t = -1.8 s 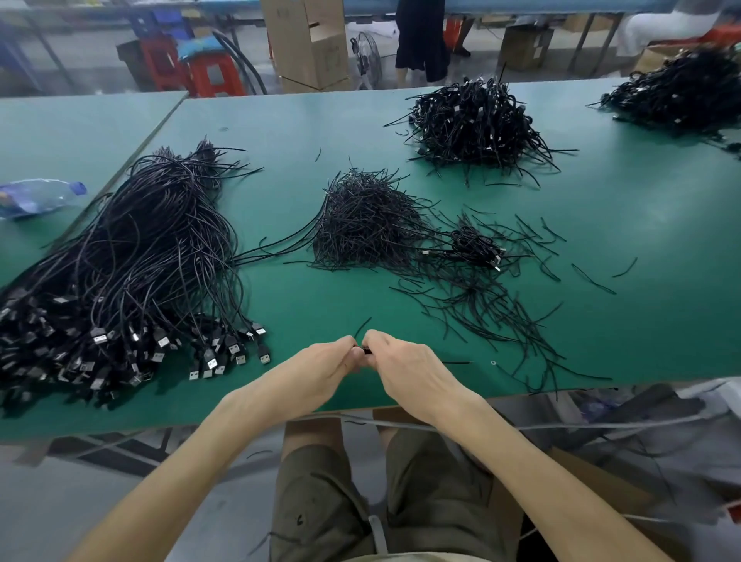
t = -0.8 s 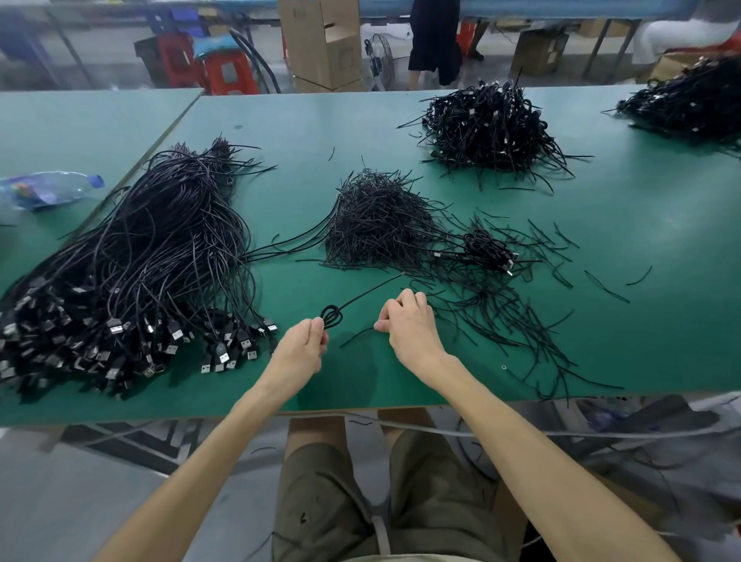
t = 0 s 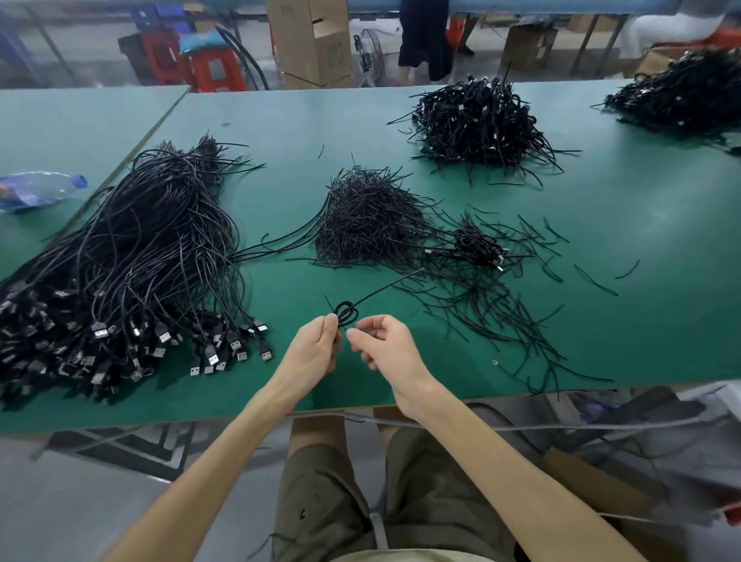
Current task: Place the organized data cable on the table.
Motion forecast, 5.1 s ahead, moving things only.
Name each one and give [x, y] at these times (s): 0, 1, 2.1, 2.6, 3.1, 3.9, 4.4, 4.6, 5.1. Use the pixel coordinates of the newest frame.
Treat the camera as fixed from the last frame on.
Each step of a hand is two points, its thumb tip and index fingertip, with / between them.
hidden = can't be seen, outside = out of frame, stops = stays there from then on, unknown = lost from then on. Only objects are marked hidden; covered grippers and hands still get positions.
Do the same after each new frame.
black USB data cable: [344, 315] [355, 343] [362, 338] [365, 342] [371, 338] [358, 328] [363, 350] [358, 335] [366, 303]
left hand: [333, 315]/[333, 342] [349, 336]/[339, 363] [353, 319]/[345, 356] [356, 320]/[356, 371] [365, 336]/[362, 360] [325, 347]/[382, 293] [382, 375]/[404, 312] [383, 353]/[360, 327] [376, 306]/[339, 330]
right hand: [350, 331]/[357, 327] [349, 364]/[339, 328] [355, 348]/[359, 342] [372, 350]/[371, 357] [376, 347]/[368, 350] [387, 328]/[369, 326] [379, 334]/[370, 336] [372, 340]/[376, 351] [380, 325]/[368, 331]

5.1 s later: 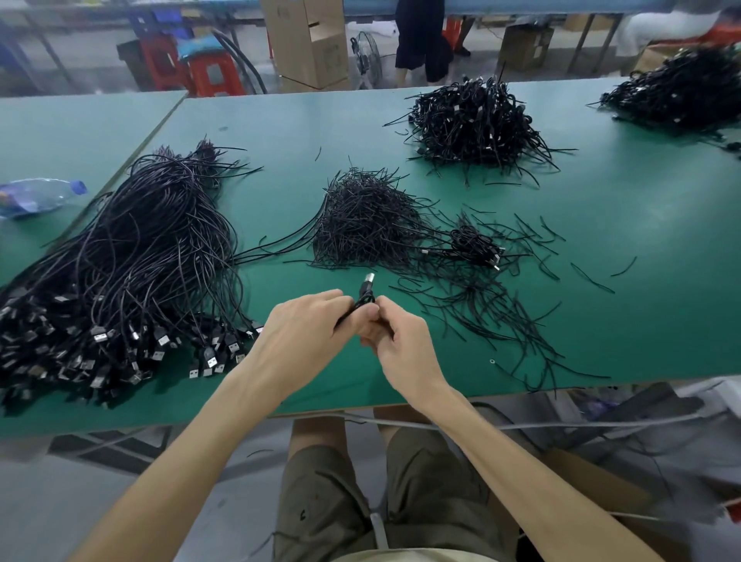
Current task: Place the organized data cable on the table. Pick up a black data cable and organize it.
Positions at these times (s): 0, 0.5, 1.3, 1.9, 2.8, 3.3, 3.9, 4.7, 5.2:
black USB data cable: [362, 304] [358, 325] [353, 336] [369, 334] [348, 345] [364, 323] [490, 233] hidden hidden
black USB data cable: hidden hidden hidden hidden hidden hidden hidden [260, 268] [297, 287]
left hand: [372, 306]/[336, 331] [358, 301]/[353, 326] [360, 311]/[336, 337] [346, 327]/[380, 309] [351, 308]/[336, 356] [362, 311]/[350, 344] [259, 333]/[268, 311] [306, 307]/[314, 306] [386, 342]/[394, 319]
right hand: [378, 325]/[365, 331] [392, 332]/[381, 333] [386, 336]/[376, 338] [399, 343]/[382, 332] [377, 329]/[369, 339] [369, 336]/[360, 292] [479, 231]/[487, 228] [402, 289]/[399, 260] [363, 317]/[360, 306]

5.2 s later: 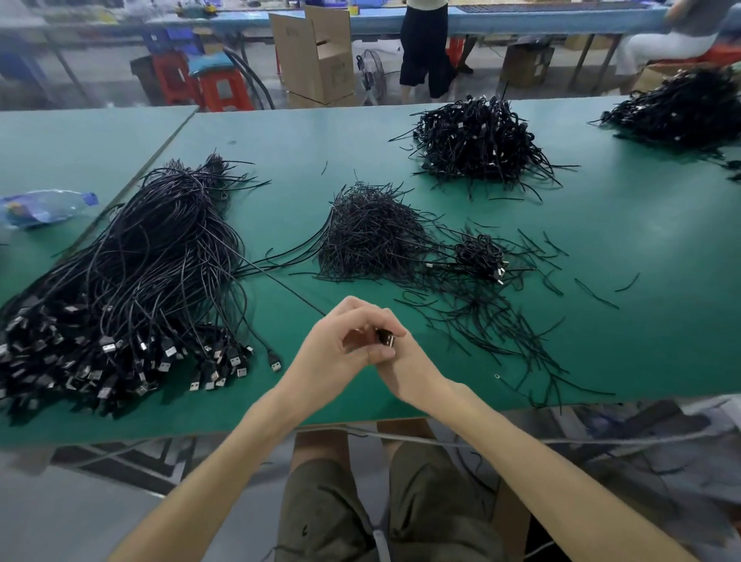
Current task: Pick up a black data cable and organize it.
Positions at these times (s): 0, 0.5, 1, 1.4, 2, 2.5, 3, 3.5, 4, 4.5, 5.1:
black USB data cable: [303, 300] [284, 311] [365, 317] [349, 348] [344, 330] [364, 340] [346, 327] [362, 327] [367, 336] [358, 354] [317, 322]
left hand: [391, 356]/[400, 333] [361, 284]/[376, 332] [371, 335]/[386, 320] [311, 278]/[316, 301] [326, 298]/[367, 293] [382, 357]/[376, 371] [332, 302]/[365, 289] [344, 311]/[354, 331] [364, 344]/[367, 341] [361, 349]/[344, 375] [307, 326]/[309, 355]
right hand: [368, 330]/[365, 319] [368, 356]/[370, 372] [387, 316]/[400, 354] [362, 349]/[389, 380] [349, 342]/[377, 371] [365, 316]/[398, 344] [359, 327]/[364, 364] [352, 352]/[344, 315] [385, 345]/[371, 325] [374, 356]/[362, 358] [407, 298]/[420, 294]

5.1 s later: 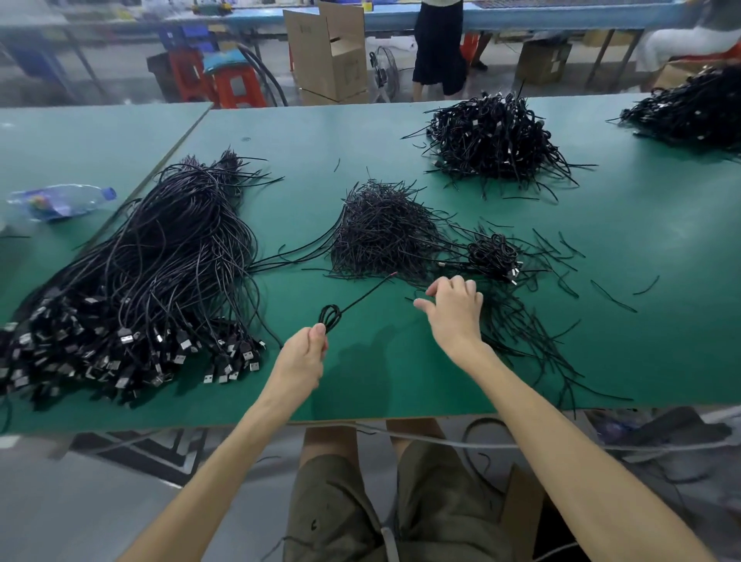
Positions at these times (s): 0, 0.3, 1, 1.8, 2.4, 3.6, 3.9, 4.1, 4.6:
black USB data cable: [329, 319] [335, 325] [350, 325] [365, 341] [372, 329] [374, 336] [375, 334] [374, 331] [381, 338]
black twist tie: hidden [414, 302] [421, 307] [365, 327] [370, 338] [365, 344] [374, 346] [373, 348] hidden
left hand: [319, 323]/[321, 351] [325, 330]/[329, 356] [341, 330]/[346, 353] [360, 344]/[360, 369] [359, 335]/[361, 363] [359, 341]/[355, 365] [361, 335]/[360, 364] [361, 331]/[363, 363] [366, 339]/[363, 370]
right hand: [419, 297]/[432, 293] [419, 300]/[425, 306] [435, 314]/[436, 321] [368, 333]/[368, 339] [374, 338]/[374, 345] [374, 348]/[371, 359] [381, 347]/[379, 359] [382, 349]/[382, 360] [372, 357]/[381, 316]

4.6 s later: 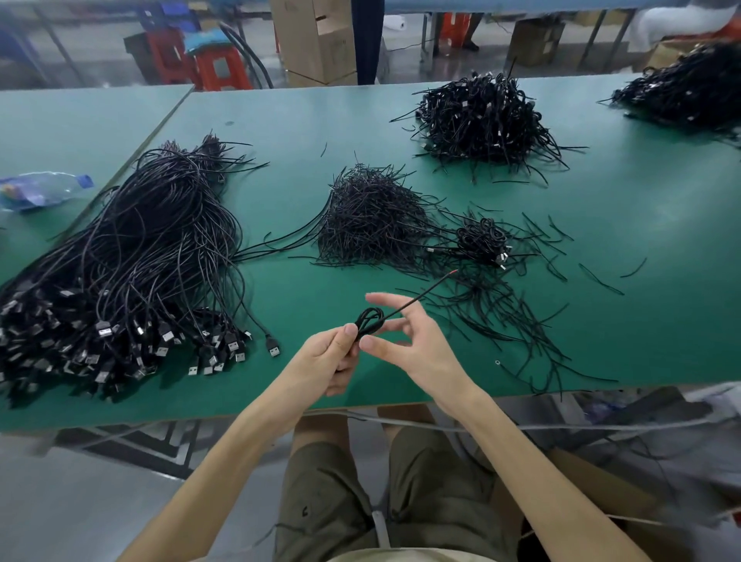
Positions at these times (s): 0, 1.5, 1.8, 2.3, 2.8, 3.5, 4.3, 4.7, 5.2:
black USB data cable: [367, 323] [362, 325] [365, 326] [358, 327] [362, 331] [368, 323] [366, 319] [367, 300] [375, 316]
left hand: [352, 324]/[350, 355] [345, 331]/[352, 358] [349, 327]/[353, 357] [344, 327]/[345, 360] [348, 328]/[355, 372] [362, 333]/[375, 304] [328, 319]/[384, 298] [370, 315]/[362, 326] [360, 305]/[385, 289]
right hand: [359, 342]/[367, 301] [366, 330]/[363, 341] [368, 333]/[368, 321] [363, 343]/[363, 343] [368, 342]/[376, 344] [379, 327]/[384, 329] [384, 314]/[389, 314] [380, 317]/[384, 315] [380, 320]/[393, 316]

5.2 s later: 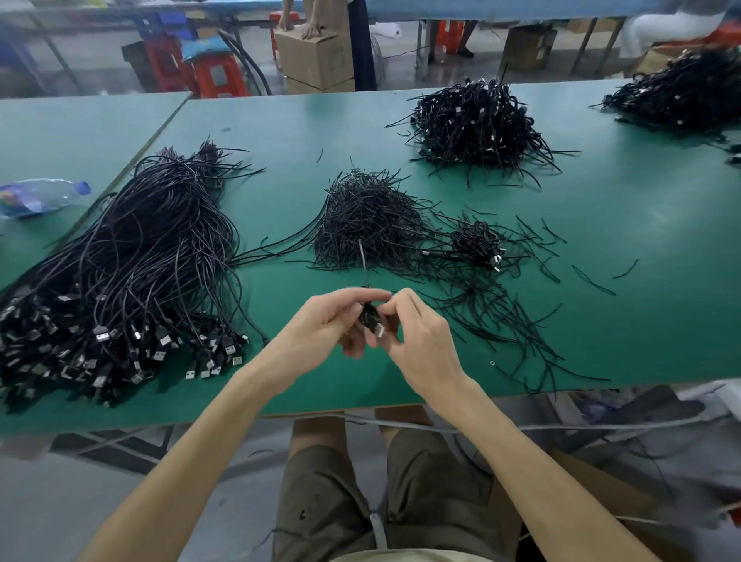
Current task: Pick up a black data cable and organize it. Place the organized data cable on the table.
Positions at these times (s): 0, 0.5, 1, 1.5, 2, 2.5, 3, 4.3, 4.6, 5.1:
black USB data cable: [370, 317] [357, 315] [363, 313] [455, 220] hidden hidden hidden hidden hidden hidden
black USB data cable: [248, 321] [248, 321] [248, 321] [248, 321] [226, 325] [198, 236] [272, 279] [366, 296] [363, 308] [316, 297]
left hand: [356, 306]/[380, 291] [370, 288]/[338, 320] [361, 291]/[356, 322] [270, 315]/[281, 303] [267, 341]/[265, 333] [319, 296]/[320, 310] [373, 263]/[385, 287] [408, 366]/[409, 405] [386, 350]/[400, 344] [311, 268]/[349, 275]
right hand: [376, 321]/[389, 317] [377, 313]/[384, 322] [373, 308]/[372, 297] [451, 225]/[449, 216] [459, 250]/[456, 228] [368, 304]/[361, 278] [361, 323]/[354, 355] [368, 333]/[406, 358] [376, 294]/[405, 332] [342, 350]/[358, 370]

